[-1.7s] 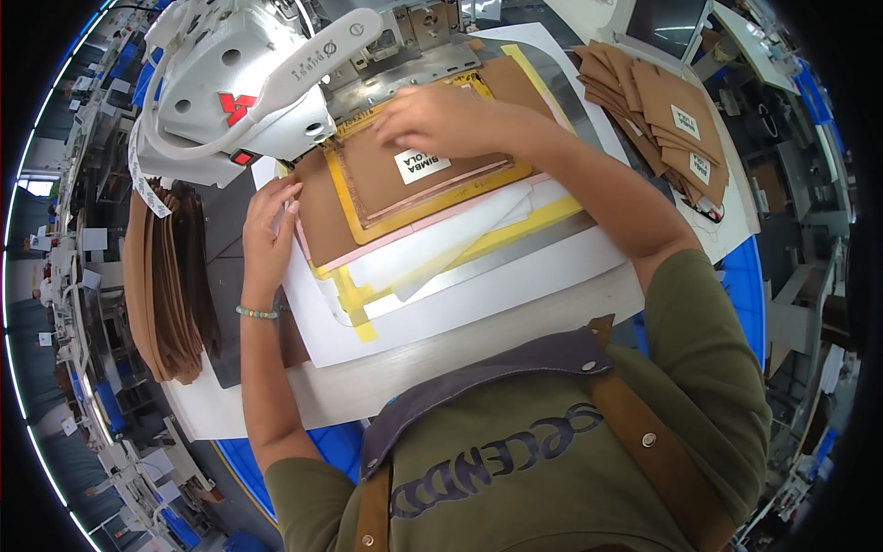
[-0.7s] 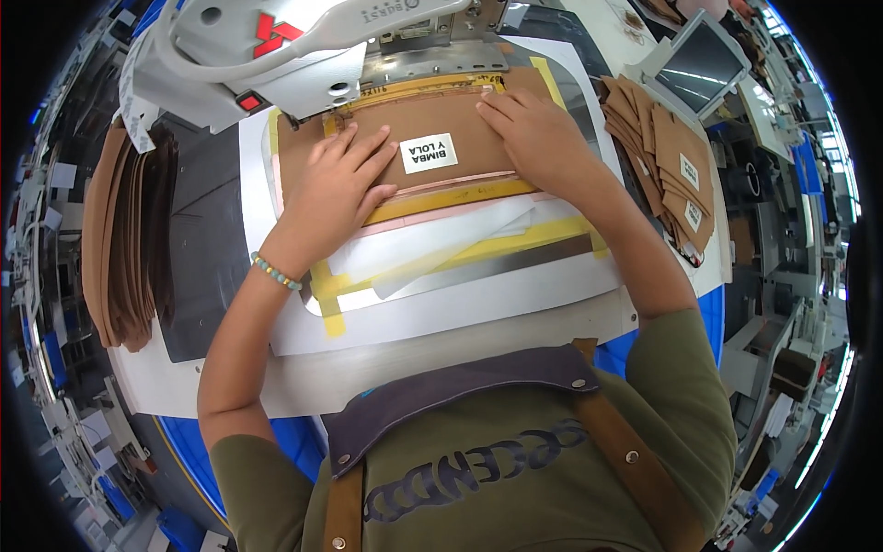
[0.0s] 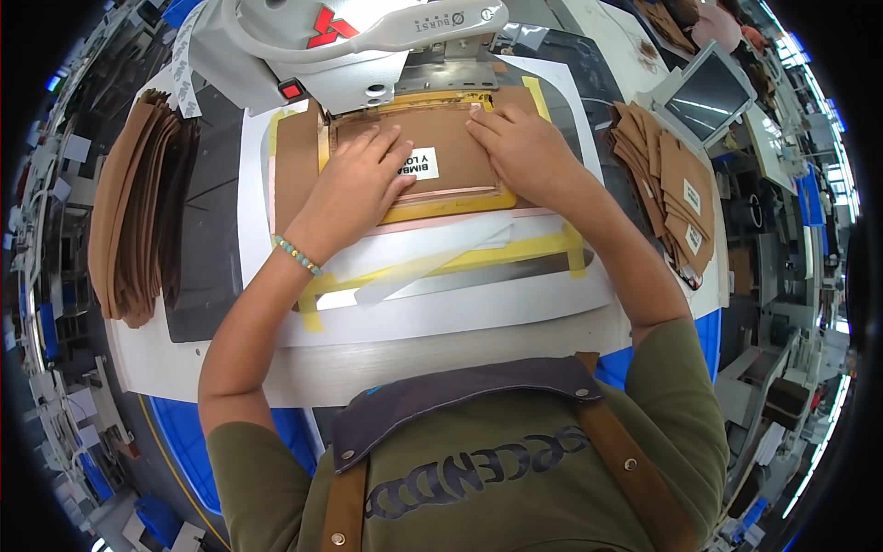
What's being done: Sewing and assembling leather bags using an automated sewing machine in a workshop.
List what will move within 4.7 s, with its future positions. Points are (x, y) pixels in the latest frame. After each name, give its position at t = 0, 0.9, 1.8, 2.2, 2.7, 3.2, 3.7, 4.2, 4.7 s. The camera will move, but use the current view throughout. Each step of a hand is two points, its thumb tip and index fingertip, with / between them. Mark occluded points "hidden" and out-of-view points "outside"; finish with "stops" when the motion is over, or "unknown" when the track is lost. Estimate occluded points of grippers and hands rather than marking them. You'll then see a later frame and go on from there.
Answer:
brown leather panel with labeled pocket: (408, 155) (340, 165) (318, 170) (313, 172) (311, 165) (310, 139) (311, 109) (322, 114) (330, 114)
left hand: (407, 179)/(407, 144) (389, 175)/(388, 142) (339, 215)/(355, 181) (352, 239)/(372, 190) (354, 224)/(371, 177) (356, 186)/(369, 149) (350, 150)/(345, 124) (226, 156)/(220, 133) (232, 157)/(231, 131)
right hand: (496, 149)/(473, 125) (414, 152)/(409, 141) (401, 190)/(379, 167) (408, 212)/(379, 200) (406, 209)/(378, 195) (421, 177)/(389, 161) (456, 141)/(439, 132) (453, 168)/(434, 159) (517, 188)/(501, 177)

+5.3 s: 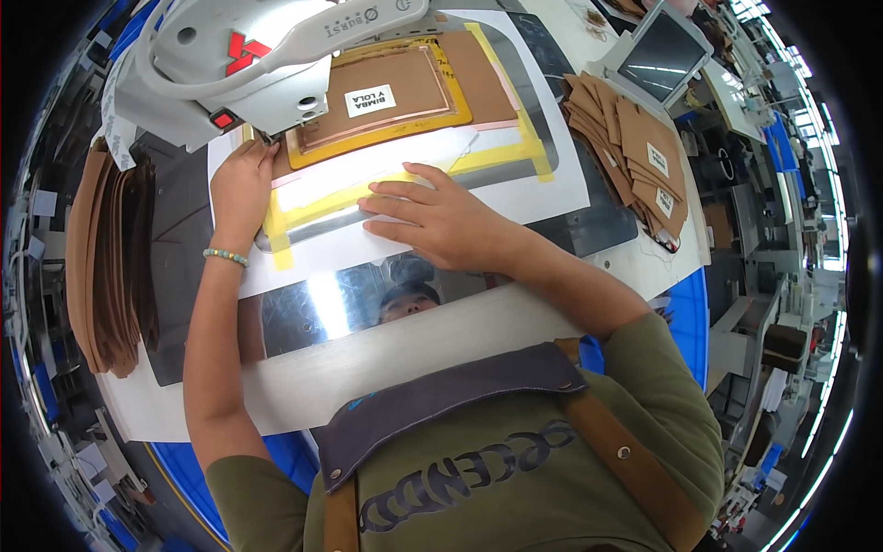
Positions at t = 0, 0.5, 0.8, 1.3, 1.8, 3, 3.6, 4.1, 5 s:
brown leather panel with labeled pocket: (373, 94) (370, 99) (212, 228) (180, 284) (168, 356) (228, 470) stops
translucent backing strip: hidden hidden hidden hidden hidden (430, 176) (406, 196) (385, 187) (417, 148)
left hand: (273, 149)/(271, 148) (261, 151)/(250, 156) (164, 330)/(168, 327) (154, 382)/(148, 386) (149, 432)/(153, 431) (203, 476)/(203, 480) (389, 232)/(381, 182) (373, 191)/(368, 184) (335, 195)/(312, 158)
right hand: (407, 239)/(370, 229) (407, 241)/(370, 230) (416, 240)/(376, 228) (447, 202)/(418, 183) (452, 200)/(434, 183) (475, 160)/(454, 137) (431, 200)/(435, 190) (401, 179)/(393, 165) (351, 121)/(348, 120)

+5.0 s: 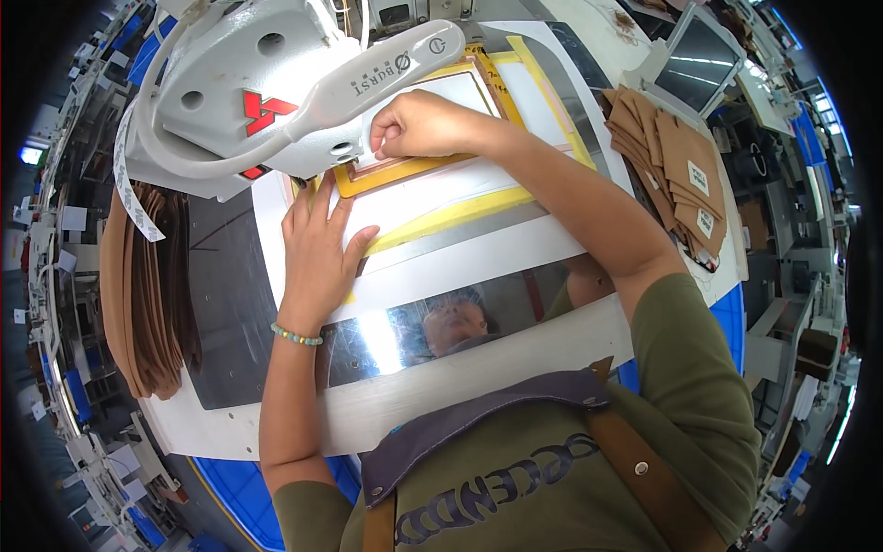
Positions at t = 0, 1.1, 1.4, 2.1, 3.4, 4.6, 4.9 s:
large plain brown leather panel: hidden hidden hidden hidden (235, 264) (394, 125) (422, 114)
left hand: (374, 230)/(348, 191) (365, 221)/(344, 185) (366, 221)/(345, 185) (356, 225)/(330, 186) (271, 320)/(272, 295) (281, 231)/(289, 206) (305, 227)/(316, 196)
right hand: (386, 152)/(382, 150) (491, 118)/(485, 122) (499, 119)/(498, 127) (404, 142)/(380, 135) (412, 212)/(396, 201) (544, 156)/(543, 156) (565, 154)/(560, 144)

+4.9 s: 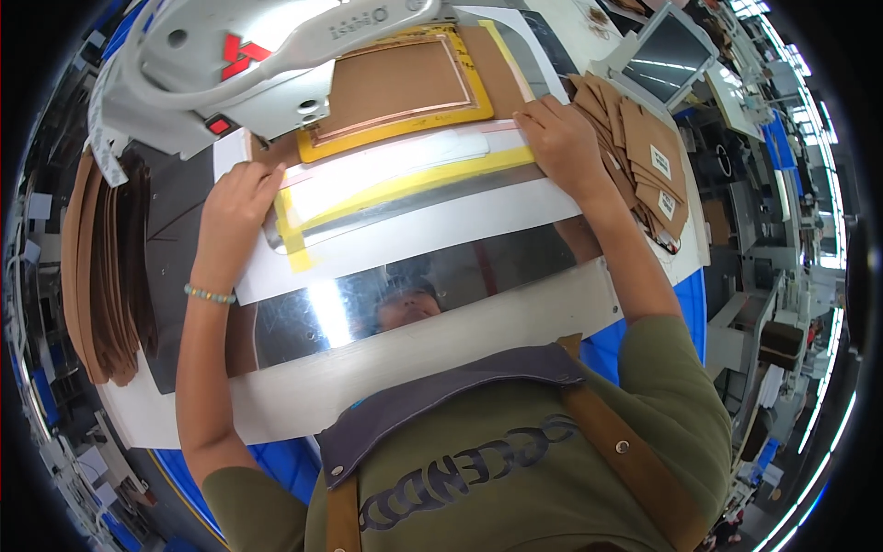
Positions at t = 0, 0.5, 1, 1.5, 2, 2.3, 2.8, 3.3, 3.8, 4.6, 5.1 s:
small brown pocket piece with label: hidden hidden hidden hidden hidden (652, 145) (652, 145) (652, 145) (652, 145) (596, 69) (355, 90)
left hand: (264, 198)/(276, 166) (277, 218)/(268, 169) (283, 217)/(265, 170) (290, 219)/(267, 176) (289, 222)/(275, 173) (274, 221)/(265, 175) (262, 222)/(258, 176) (268, 219)/(265, 174) (271, 219)/(268, 174) (258, 200)/(258, 160) (288, 135)/(290, 119)
right hand: (526, 131)/(523, 121) (515, 148)/(521, 114) (521, 148)/(516, 113) (521, 148)/(515, 113) (520, 150)/(512, 115) (510, 152)/(507, 119) (663, 128)/(659, 114) (503, 154)/(510, 112) (513, 151)/(520, 111) (614, 83)/(606, 75) (383, 83)/(372, 81)

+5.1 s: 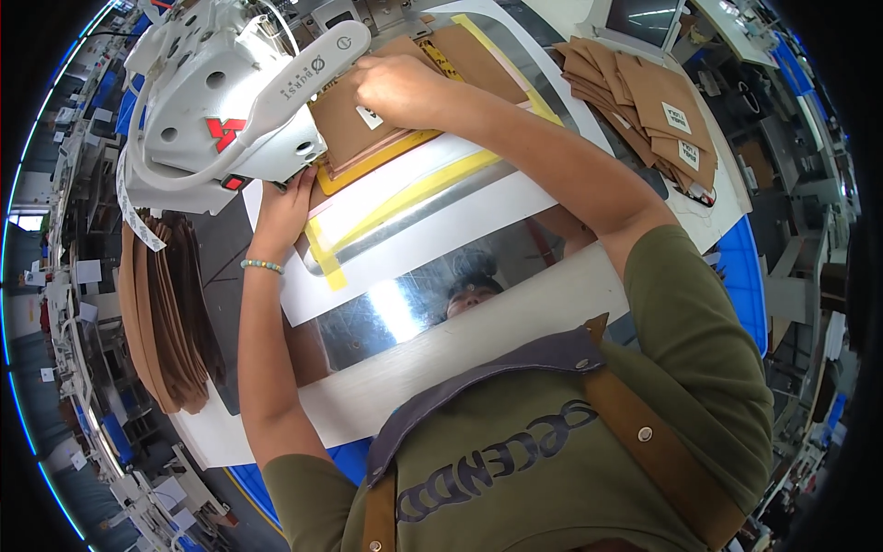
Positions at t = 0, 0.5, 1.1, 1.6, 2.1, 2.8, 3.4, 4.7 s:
small brown pocket piece with label: (362, 113) (392, 114) (385, 117) (389, 118) (371, 110) (480, 192) (434, 280) (418, 287)
left hand: (311, 167)/(310, 152) (319, 157)/(326, 135) (323, 144)/(325, 126) (316, 143)/(317, 126) (274, 180)/(268, 166) (405, 206)/(410, 183) (403, 224)/(410, 215) (387, 218)/(386, 212)
right hand: (384, 101)/(374, 101) (369, 143)/(349, 149) (359, 151)/(338, 165) (366, 152)/(348, 166) (362, 112)/(358, 106) (478, 159)/(449, 167) (413, 209)/(413, 207) (410, 218)/(402, 215)

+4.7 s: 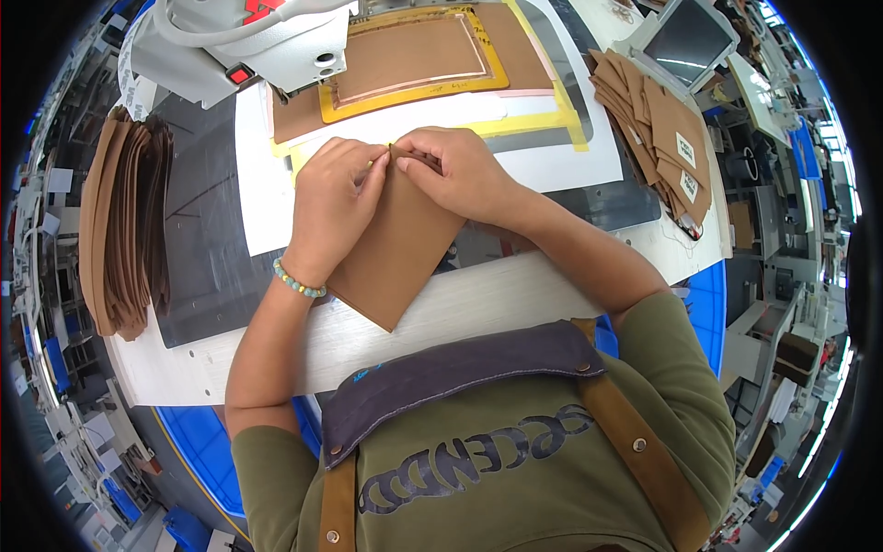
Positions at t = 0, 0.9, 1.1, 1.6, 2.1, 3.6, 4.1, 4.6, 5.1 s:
small brown pocket piece with label: (393, 241) (421, 242) (421, 241) (399, 244) (407, 235) (411, 236) (416, 243) stops
left hand: (381, 160)/(381, 153) (378, 167)/(375, 168) (380, 162)/(383, 171) (382, 166)/(380, 162) (331, 142)/(337, 137) (379, 151)/(389, 158) (384, 155)/(392, 166) (381, 155)/(392, 166) (389, 157)/(396, 169)
right hand: (404, 165)/(396, 162) (399, 166)/(396, 174) (399, 164)/(399, 178) (401, 165)/(399, 165) (405, 160)/(403, 166) (401, 157)/(398, 169) (401, 171)/(397, 177) (402, 173)/(398, 177) (399, 171)/(404, 180)

